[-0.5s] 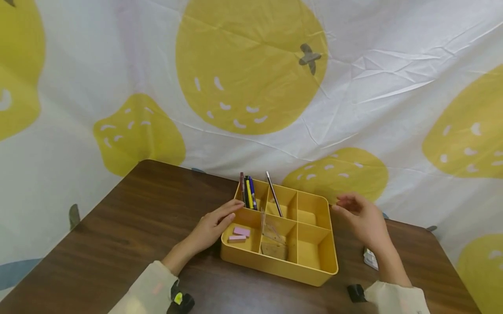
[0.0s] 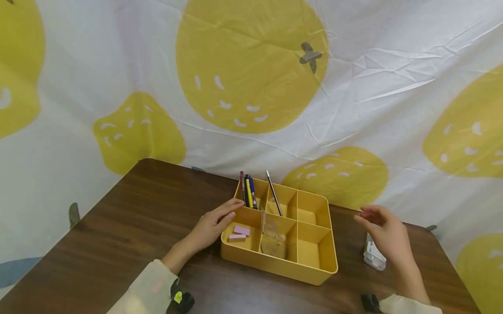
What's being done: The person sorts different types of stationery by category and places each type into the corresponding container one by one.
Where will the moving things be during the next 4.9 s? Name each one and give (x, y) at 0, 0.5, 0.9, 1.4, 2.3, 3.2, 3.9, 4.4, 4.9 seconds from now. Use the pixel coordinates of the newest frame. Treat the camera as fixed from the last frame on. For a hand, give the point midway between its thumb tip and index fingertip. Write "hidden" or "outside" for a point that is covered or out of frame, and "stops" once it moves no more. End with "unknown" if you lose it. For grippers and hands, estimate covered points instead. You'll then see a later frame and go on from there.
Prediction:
clear plastic compass case: (375, 250) (375, 250) (374, 246) (375, 244) (372, 241) (370, 238) (365, 226) (356, 211) (352, 205)
right hand: (354, 208) (363, 220) (370, 226) (378, 234) (368, 236) (368, 233) (362, 220) (355, 208) (350, 201)

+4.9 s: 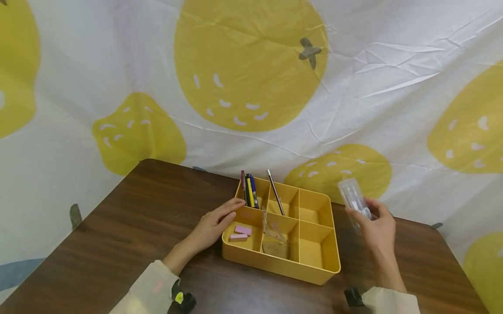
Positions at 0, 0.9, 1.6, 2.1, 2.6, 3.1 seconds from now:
clear plastic compass case: (354, 203) (339, 197) (327, 197) (323, 196) (320, 195) (317, 195)
right hand: (353, 199) (338, 191) (327, 191) (324, 188) (321, 189) (318, 189)

